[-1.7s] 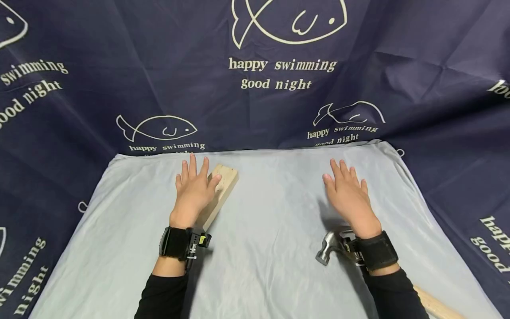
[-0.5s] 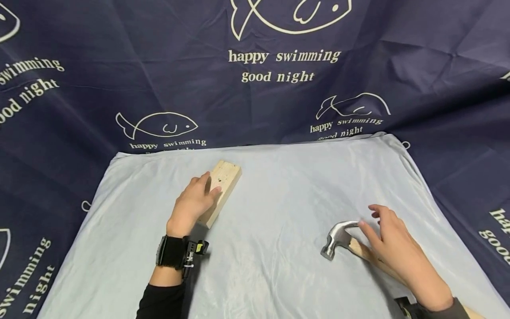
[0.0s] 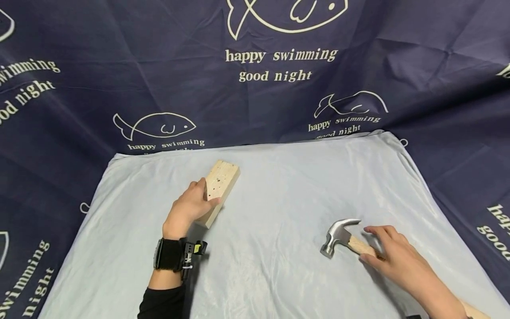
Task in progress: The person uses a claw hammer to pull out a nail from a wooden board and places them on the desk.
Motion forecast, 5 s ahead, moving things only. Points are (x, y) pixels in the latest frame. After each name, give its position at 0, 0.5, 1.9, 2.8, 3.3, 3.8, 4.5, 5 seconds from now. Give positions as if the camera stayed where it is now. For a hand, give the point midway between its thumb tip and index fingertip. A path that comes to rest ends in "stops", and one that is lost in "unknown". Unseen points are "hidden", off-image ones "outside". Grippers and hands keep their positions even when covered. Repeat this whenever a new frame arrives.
claw hammer with wooden handle: (388, 267) (389, 267) (390, 262) (383, 251) (377, 242) (364, 233) (353, 224) (343, 222)
small wooden board: (215, 191) (215, 192) (225, 193) (248, 196) (252, 200) (255, 204) stops
small metal nail: (218, 179) (218, 179) (228, 182) (252, 185) (257, 189) (260, 193) hidden hidden
left hand: (209, 191) (207, 200) (218, 198) (239, 204) (246, 208) (249, 212) (266, 199) (287, 204)
right hand: (362, 244) (359, 254) (360, 250) (350, 237) (345, 229) (335, 223) (321, 215) (310, 216)

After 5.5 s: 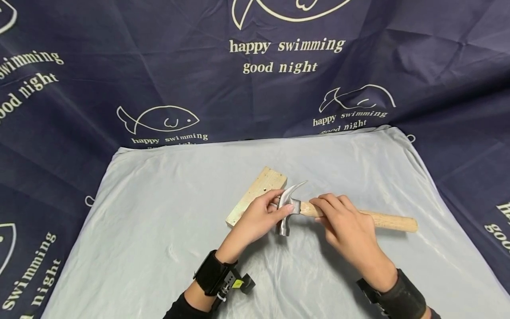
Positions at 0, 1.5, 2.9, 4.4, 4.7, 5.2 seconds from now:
claw hammer with wooden handle: (348, 216) (345, 203) (315, 171) (335, 184) (336, 183) (335, 179)
left hand: (289, 200) (284, 203) (253, 185) (258, 192) stops
right hand: (312, 211) (308, 207) (326, 201) (333, 185) (331, 182) (326, 178)

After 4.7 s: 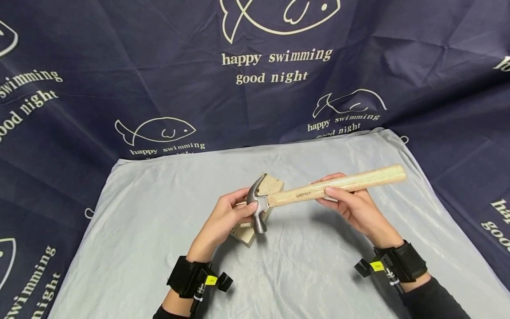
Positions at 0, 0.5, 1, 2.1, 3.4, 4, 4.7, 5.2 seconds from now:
claw hammer with wooden handle: (328, 188) (328, 184) (329, 175) (300, 156) (247, 161) (239, 157) stops
left hand: (256, 199) (257, 199) (262, 200) (237, 210) (234, 212) stops
right hand: (324, 187) (319, 183) (321, 175) (293, 161) (238, 161) (227, 157) stops

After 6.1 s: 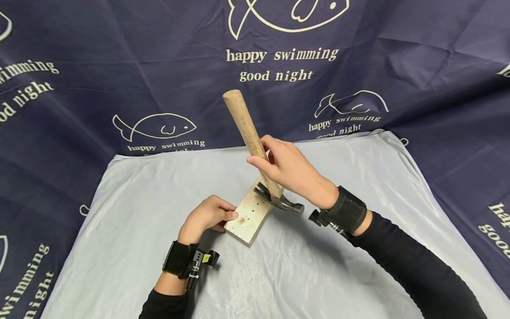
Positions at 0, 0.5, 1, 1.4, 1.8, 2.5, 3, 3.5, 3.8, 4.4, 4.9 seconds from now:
claw hammer with wooden handle: (257, 152) (274, 154) (284, 155) (296, 157) (305, 160) (292, 156) (301, 148) (309, 147) (309, 148) (313, 151) (312, 153)
small metal nail: (261, 192) (263, 192) (265, 191) (266, 191) (269, 193) (269, 193) (265, 186) (270, 186) (268, 187) (265, 194) (262, 196)
left hand: (234, 215) (234, 215) (235, 215) (235, 214) (235, 215) (235, 214) (235, 213) (237, 209) (250, 197) (261, 201) (258, 203)
right hand: (250, 157) (267, 160) (275, 162) (287, 162) (296, 164) (285, 163) (291, 152) (298, 151) (298, 152) (300, 159) (300, 160)

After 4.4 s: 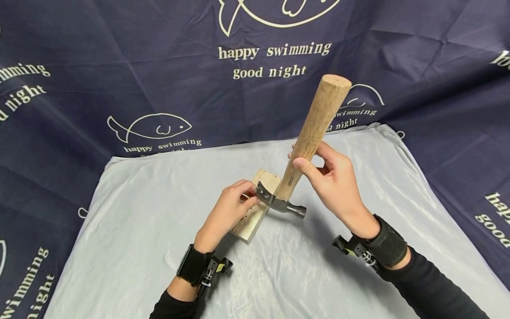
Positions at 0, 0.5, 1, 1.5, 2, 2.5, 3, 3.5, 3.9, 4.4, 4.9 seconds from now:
claw hammer with wooden handle: (306, 146) (305, 149) (305, 150) (310, 152) (312, 153) (313, 155) (316, 156) (319, 154) (320, 150) (323, 150) (324, 153)
small metal nail: (261, 191) (259, 194) (259, 195) (258, 194) (251, 191) (246, 189) (242, 189) (232, 192) (227, 194) (222, 203) (219, 210)
left hand: (257, 199) (255, 200) (253, 199) (256, 198) (248, 195) (243, 193) (241, 191) (229, 190) (224, 189) (217, 199) (213, 210)
right hand: (293, 155) (293, 156) (293, 157) (298, 159) (300, 159) (302, 161) (305, 162) (308, 160) (309, 156) (311, 156) (313, 160)

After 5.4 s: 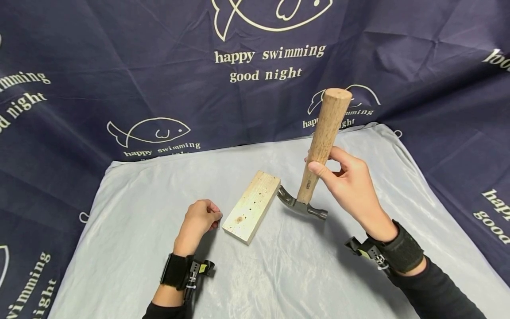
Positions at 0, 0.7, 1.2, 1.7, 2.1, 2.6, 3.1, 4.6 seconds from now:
claw hammer with wooden handle: (319, 154) (320, 154) (321, 155) (318, 154) (319, 154) (314, 156) (311, 159) (293, 165)
left hand: (216, 217) (224, 215) (231, 217) (224, 217) (230, 206) (248, 192) (272, 185) (284, 196)
right hand: (309, 161) (310, 160) (310, 161) (308, 162) (308, 162) (304, 164) (301, 169) (283, 174)

